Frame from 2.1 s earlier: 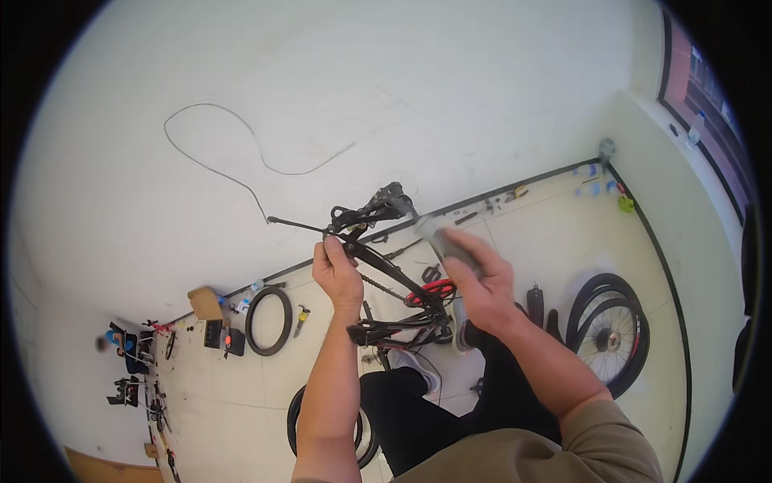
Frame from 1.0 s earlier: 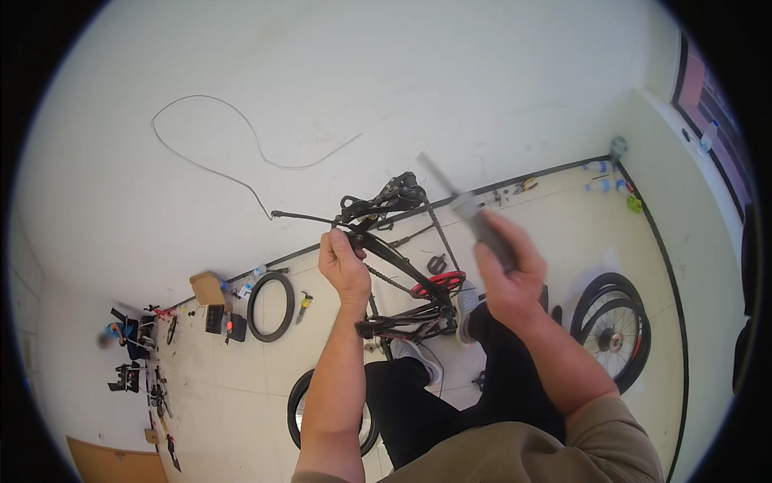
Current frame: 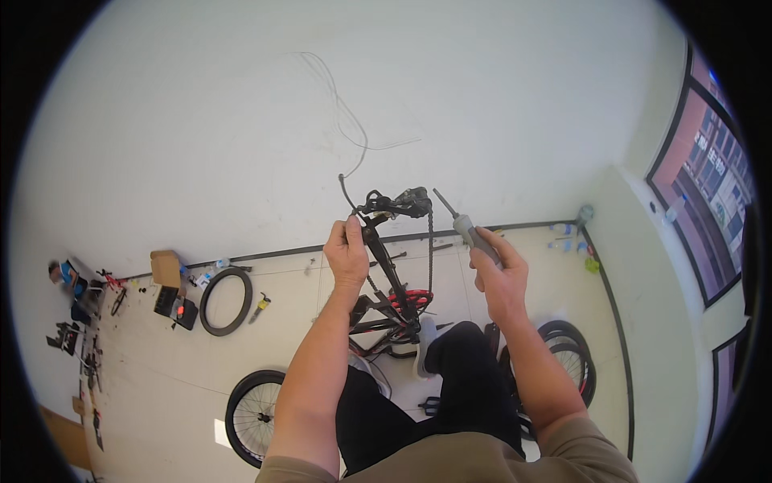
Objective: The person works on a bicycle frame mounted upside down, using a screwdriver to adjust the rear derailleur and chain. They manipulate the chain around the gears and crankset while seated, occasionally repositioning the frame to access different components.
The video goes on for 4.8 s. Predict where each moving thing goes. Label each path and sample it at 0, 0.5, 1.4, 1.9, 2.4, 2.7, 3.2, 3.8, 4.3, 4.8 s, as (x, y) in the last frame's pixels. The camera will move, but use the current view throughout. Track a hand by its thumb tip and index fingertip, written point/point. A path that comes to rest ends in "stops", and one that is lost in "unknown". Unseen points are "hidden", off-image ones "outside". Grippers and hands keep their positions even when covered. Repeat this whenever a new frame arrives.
grey-handled screwdriver: (468, 231) (480, 232) (464, 239) (465, 222) (470, 206) (465, 198) (462, 192) (454, 178) stops
left hand: (350, 218)/(355, 238) (344, 223)/(354, 240) (336, 225)/(349, 235) (346, 224)/(352, 234) (347, 225)/(352, 234) (347, 224)/(352, 235) (347, 223)/(354, 237) (347, 222)/(354, 242) (348, 222)/(355, 242) (339, 226)/(349, 239)
right hand: (477, 253)/(478, 232) (496, 249)/(484, 243) (477, 257)/(476, 239) (489, 232)/(480, 218) (497, 213)/(484, 203) (494, 202)/(481, 189) (490, 168)/(487, 160) (470, 143)/(470, 146) (460, 146)/(462, 150) (467, 143)/(467, 144)

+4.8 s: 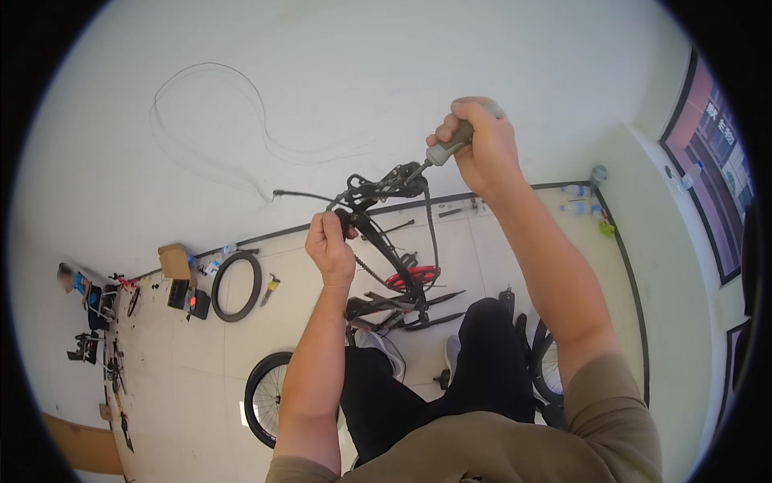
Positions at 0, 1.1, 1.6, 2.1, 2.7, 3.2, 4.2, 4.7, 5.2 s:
grey-handled screwdriver: (444, 150) (481, 217) (456, 213) (443, 194) (436, 181) (446, 185) (447, 183) (451, 188) (453, 187)
bicycle chain: (431, 229) (431, 227) (443, 239) (429, 241) (424, 232) (427, 231) (421, 241) stops
left hand: (328, 210)/(342, 222) (326, 219)/(331, 216) (329, 215)/(338, 212) (358, 201)/(347, 191) (360, 196)/(349, 186) (342, 221)/(348, 213) (335, 181)/(337, 182) (326, 187)/(327, 192) (325, 206)/(328, 209)
right hand: (461, 106)/(461, 108) (463, 181)/(457, 172) (432, 210)/(439, 213) (418, 198)/(421, 162) (407, 186)/(405, 173) (417, 186)/(413, 168) (419, 184)/(415, 168) (420, 193)/(418, 166) (422, 192)/(420, 166)

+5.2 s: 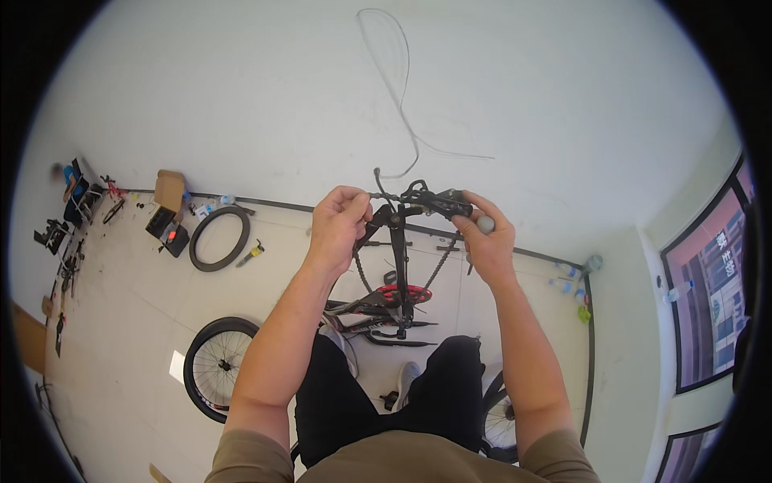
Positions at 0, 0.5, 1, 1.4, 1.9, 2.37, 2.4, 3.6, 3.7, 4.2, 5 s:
grey-handled screwdriver: (484, 226) (484, 228) (477, 237) (499, 225) (497, 236) (481, 234) (482, 234) (466, 237) (465, 239) (478, 237) (473, 241)
bicycle chain: (442, 261) (443, 258) (444, 262) (462, 257) (462, 263) (450, 264) (449, 265) (447, 269) (448, 270) (447, 265) (451, 269)
left hand: (366, 195)/(367, 199) (382, 206)/(384, 199) (387, 207)/(386, 202) (387, 208)/(389, 195) (389, 207)/(385, 207) (387, 204)/(386, 200) (386, 205)/(386, 197) (377, 202)/(380, 191) (378, 202)/(380, 193) (382, 204)/(381, 204) (380, 206)/(381, 193)
right hand: (456, 219)/(462, 196) (457, 222)/(465, 198) (458, 227)/(467, 206) (475, 213)/(478, 213) (472, 227)/(473, 227) (458, 227)/(462, 228) (460, 226)/(464, 228) (445, 234)/(450, 233) (444, 235)/(449, 233) (456, 227)/(457, 227) (453, 232)/(457, 233)

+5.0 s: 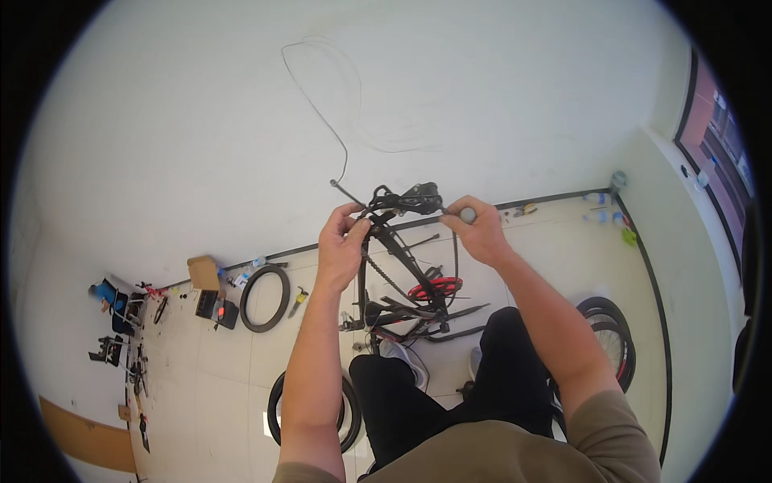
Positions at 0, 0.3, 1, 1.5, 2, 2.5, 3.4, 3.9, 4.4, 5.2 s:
grey-handled screwdriver: (467, 216) (466, 218) (462, 230) (460, 231) (470, 216) (461, 218) (465, 218) (470, 219) (466, 215) (463, 215)
bicycle chain: (456, 252) (453, 254) (449, 259) (451, 269) (455, 256) (452, 263) (448, 253) stops
left hand: (366, 223)/(363, 210) (363, 222)/(364, 215) (359, 219)/(365, 223) (344, 229)/(354, 228) (352, 232)/(359, 227) (350, 231)/(358, 228) (357, 230)/(364, 227) (354, 230)/(366, 225) (342, 223)/(354, 217) (358, 222)/(360, 215)

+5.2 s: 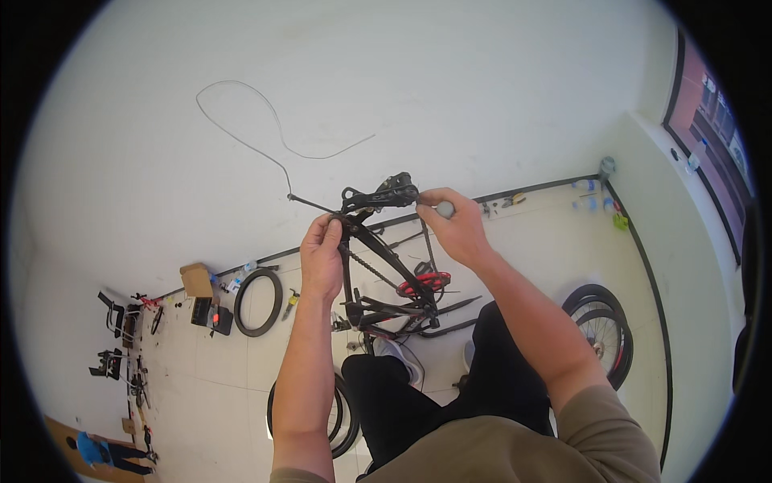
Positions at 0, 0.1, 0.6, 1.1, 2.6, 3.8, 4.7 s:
grey-handled screwdriver: (445, 210) (443, 209) (438, 208) (449, 220) (482, 198) (453, 213) (460, 207)
bicycle chain: (429, 245) (431, 245) (435, 255) (434, 257) (449, 255) (438, 252) (441, 252)
left hand: (339, 223)/(341, 215) (345, 227)/(340, 216) (326, 247)/(324, 234) (321, 222)/(325, 212) (364, 210)/(365, 195) (358, 235)/(360, 239) (362, 237)/(359, 238)
right hand: (422, 212)/(423, 202) (422, 210)/(424, 203) (422, 209)/(428, 204) (433, 221)/(441, 216) (466, 198)/(467, 193) (428, 211)/(434, 211) (435, 207)/(441, 204)

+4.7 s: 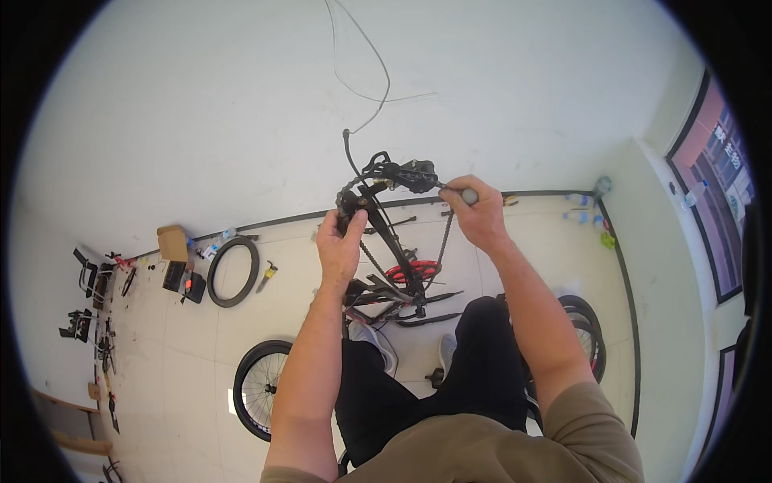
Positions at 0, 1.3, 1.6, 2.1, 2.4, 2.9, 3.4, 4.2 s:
grey-handled screwdriver: (468, 197) (459, 173) (456, 167) (456, 168) (436, 174) (432, 175) (445, 256) (451, 269)
black bicycle frame: (396, 255) (395, 256) (392, 266) (391, 263) (389, 259) (399, 261) (404, 262) (411, 263)
bicycle chain: (445, 239) (437, 232) (430, 236) (430, 230) (440, 239) (440, 239) (423, 209) (414, 219)
left hand: (363, 212)/(359, 213) (367, 221)/(365, 211) (342, 226)/(342, 216) (304, 216)/(299, 208) (336, 265)/(335, 263) (352, 259)/(360, 259) (346, 256)/(352, 256) (334, 270)/(339, 262)
right hand: (443, 193)/(449, 191) (429, 177)/(434, 150) (431, 177)/(435, 152) (427, 177)/(433, 152) (409, 184)/(418, 161) (409, 185)/(418, 156) (433, 258)/(435, 245) (444, 271)/(444, 267)

